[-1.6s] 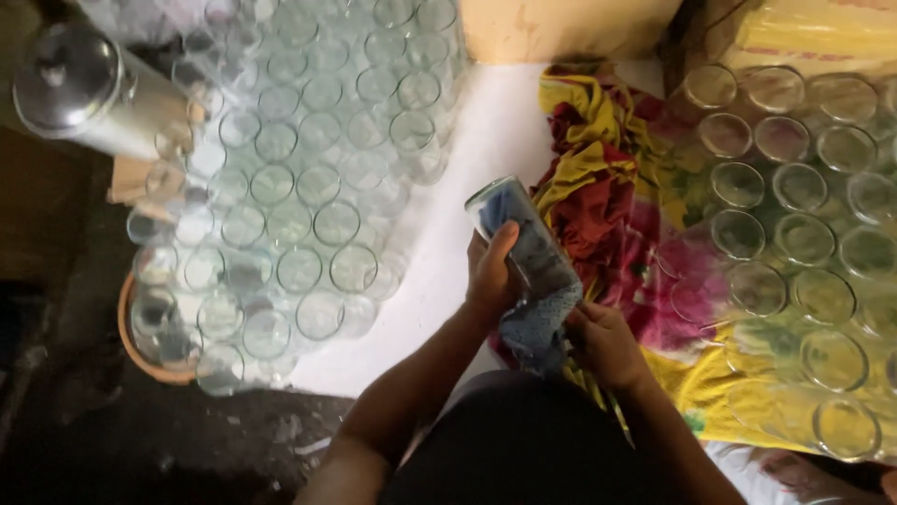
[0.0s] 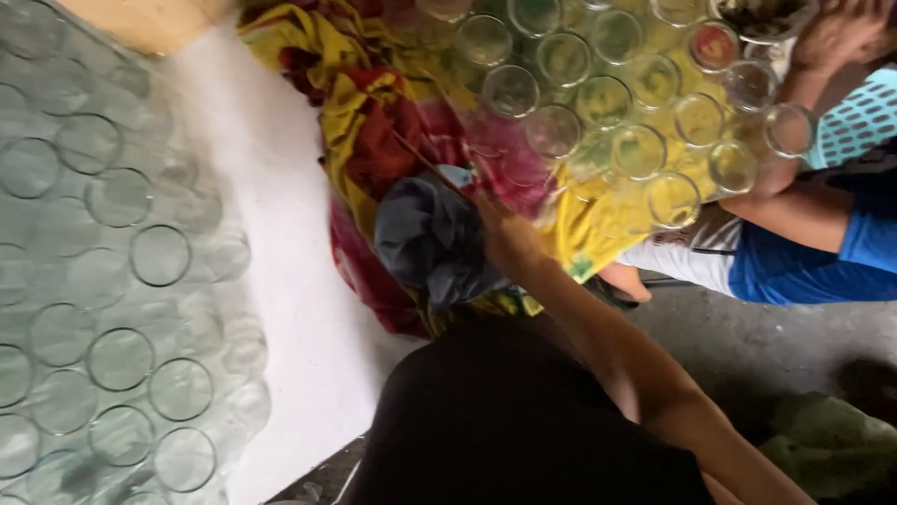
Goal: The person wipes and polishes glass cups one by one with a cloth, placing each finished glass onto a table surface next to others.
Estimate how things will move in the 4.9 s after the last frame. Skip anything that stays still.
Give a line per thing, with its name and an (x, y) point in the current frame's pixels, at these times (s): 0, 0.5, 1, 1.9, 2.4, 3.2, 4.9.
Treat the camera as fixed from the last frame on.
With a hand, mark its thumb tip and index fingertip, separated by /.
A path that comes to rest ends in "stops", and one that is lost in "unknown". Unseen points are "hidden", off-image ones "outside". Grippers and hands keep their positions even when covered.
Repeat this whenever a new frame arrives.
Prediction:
blue cloth: (432, 241) (432, 241) (432, 241) (432, 241) (439, 241) (421, 266) (359, 182)
thin wooden stick: (455, 189) (491, 203) (491, 203) (533, 212) (522, 204) stops
clear drinking glass: (541, 151) (541, 151) (537, 154) (320, 311) (353, 268) (395, 267) (376, 244)
right hand: (492, 229)/(473, 200) (530, 169)/(541, 143) (520, 169)/(548, 165) (570, 240)/(567, 236) (456, 236)/(439, 204) (407, 230)/(408, 195) (382, 189)/(354, 186)

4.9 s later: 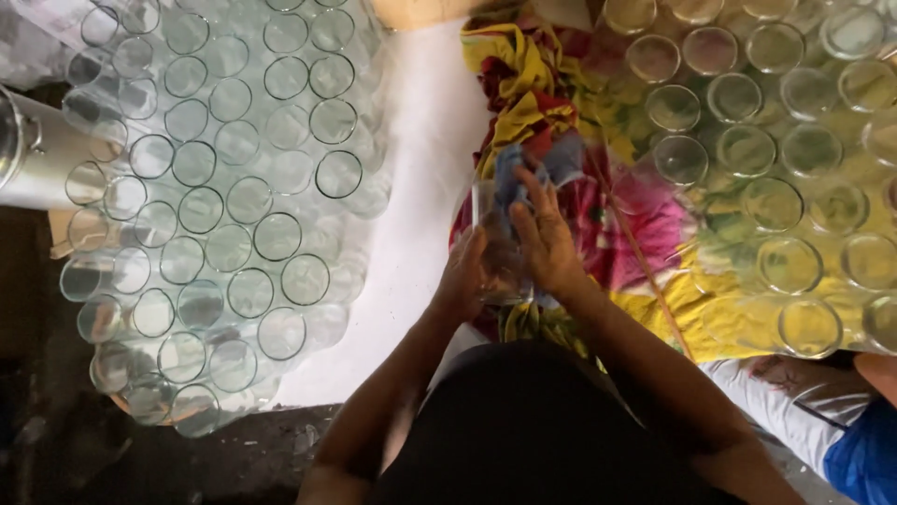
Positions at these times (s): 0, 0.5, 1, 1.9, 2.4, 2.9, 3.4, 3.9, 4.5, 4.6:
blue cloth: (533, 182) (506, 204) (609, 171) (506, 281) (498, 269) (503, 249) (507, 240) (513, 271) stops
thin wooden stick: (642, 260) (642, 260) (642, 260) (642, 260) (642, 260) (642, 260) (642, 260) (641, 262) (679, 369) (708, 395)
clear drinking glass: (502, 241) (492, 247) (576, 203) (526, 301) (509, 291) (509, 246) (490, 247) (431, 243) (489, 235) (513, 217)
left hand: (506, 266)/(492, 226) (455, 230)/(485, 224) (514, 228)/(510, 191) (485, 247)/(475, 246) (489, 236)/(476, 232) (488, 259)/(477, 230) (457, 230)/(461, 214) (449, 270)/(427, 226) (503, 262)/(502, 224) (520, 250)/(521, 209)
right hand: (533, 198)/(515, 185) (523, 221)/(516, 192) (602, 232)/(598, 222) (542, 283)/(548, 255) (536, 281)/(535, 269) (544, 249)/(526, 243) (494, 295)/(497, 271) (650, 300)/(657, 282) (686, 381)/(686, 372) (681, 387)/(676, 378)

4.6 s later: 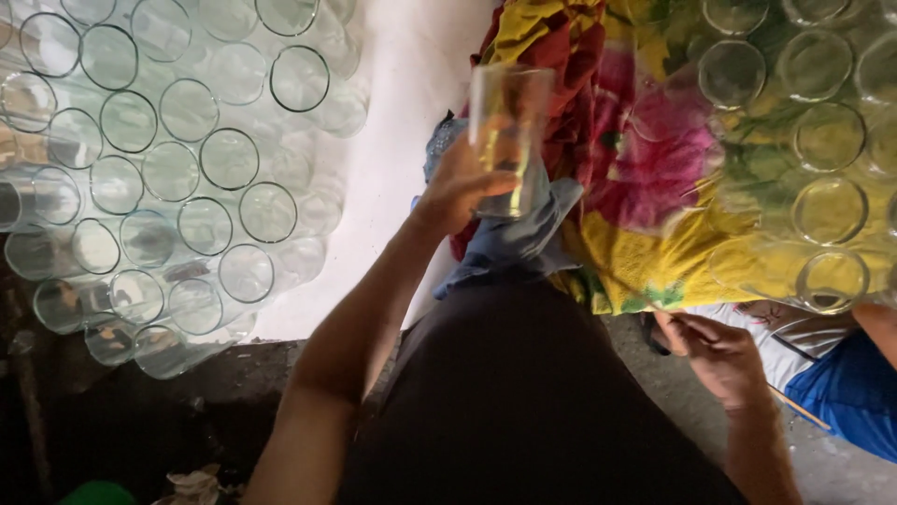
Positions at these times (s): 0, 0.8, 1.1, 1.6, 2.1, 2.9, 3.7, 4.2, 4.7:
blue cloth: (516, 236) (479, 154) (483, 208) (460, 133) (410, 145) (434, 114) (530, 150) (477, 154) (485, 167)
thin wooden stick: (701, 337) (634, 273) (641, 264) (556, 231) (579, 249) (609, 240) hidden hidden (578, 284)
clear drinking glass: (507, 140) (429, 191) (439, 186) (443, 53) (380, 61) (381, 29) (491, 71) (447, 87) (440, 95)
left hand: (514, 184)/(517, 130) (424, 245)/(401, 163) (406, 174)/(461, 127) (437, 174)/(423, 69) (424, 106)/(427, 82) (444, 101)/(445, 57) (532, 115)/(473, 67) (479, 65)/(445, 61) (491, 107)/(458, 73)
right hand: (671, 325)/(668, 316) (643, 290)/(640, 272) (636, 274)/(634, 251) (554, 248)/(542, 246) (652, 299)/(645, 270) (663, 285)/(652, 243) (554, 217)/(553, 213) (530, 215)/(524, 188) (535, 197)/(528, 179)

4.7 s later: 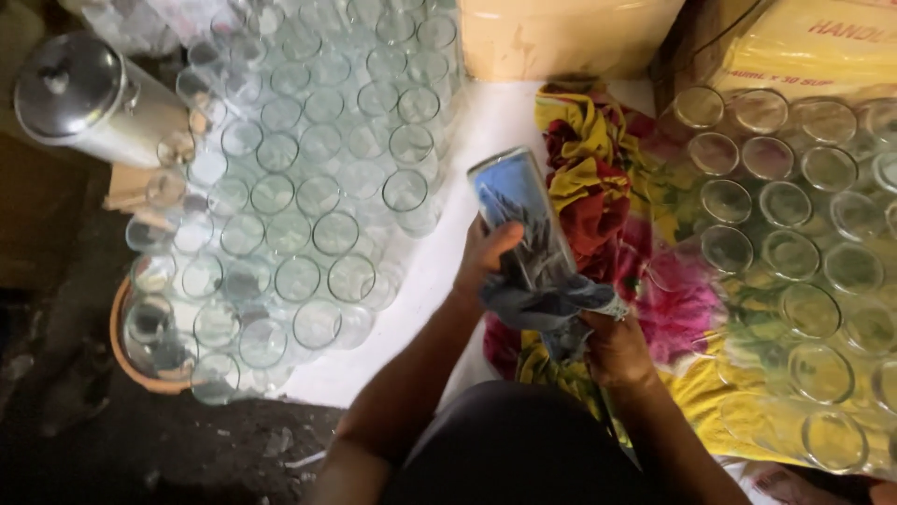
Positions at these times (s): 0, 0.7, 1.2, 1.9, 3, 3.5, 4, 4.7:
blue cloth: (540, 274) (532, 272) (531, 297) (578, 332) (541, 307) (541, 307) (541, 307) (510, 302)
thin wooden stick: (603, 386) (605, 396) (607, 402) hidden (633, 272) (642, 311) stops
clear drinking glass: (521, 217) (520, 223) (497, 243) (420, 254) (395, 244) stops
clear drinking glass: (704, 261) (704, 261) (704, 261) (704, 261) (704, 261) (721, 257) (519, 223) (461, 310)
left hand: (553, 231)/(529, 208) (540, 222)/(515, 209) (505, 253)/(480, 241) (384, 258)/(432, 257) (579, 282)/(568, 249) (751, 284)/(713, 236) (557, 262)/(513, 197) (505, 349)/(492, 282)
right hand: (571, 309)/(566, 295) (545, 328)/(543, 300) (556, 329)/(550, 322) (657, 370)/(652, 358) (641, 306)/(639, 276) (613, 313)/(614, 289) (552, 336)/(586, 276) (489, 303)/(516, 280)

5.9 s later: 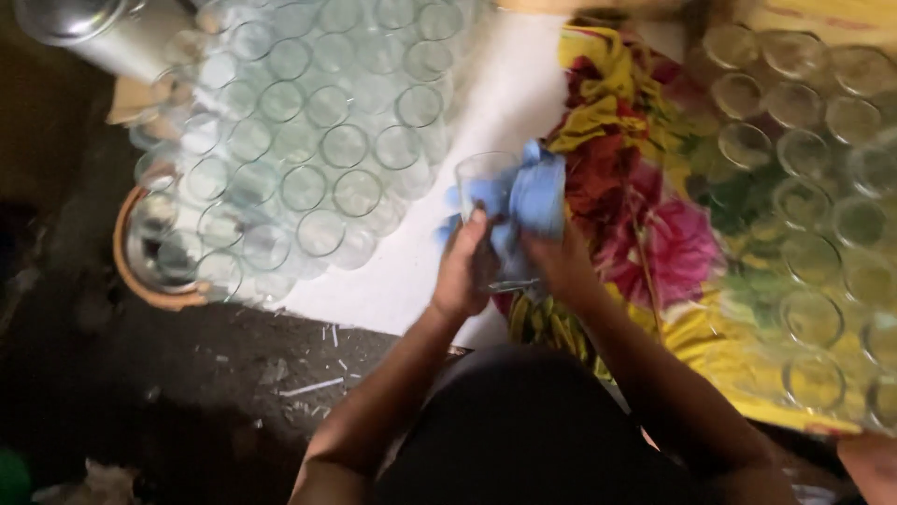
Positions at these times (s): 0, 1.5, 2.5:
blue cloth: (519, 203) (528, 164) (561, 230)
clear drinking glass: (498, 222) (508, 245) (547, 228)
left hand: (481, 209)/(475, 195) (483, 246)/(488, 220) (531, 206)/(534, 200)
right hand: (520, 241)/(531, 216) (495, 198)/(509, 160) (604, 223)/(549, 241)

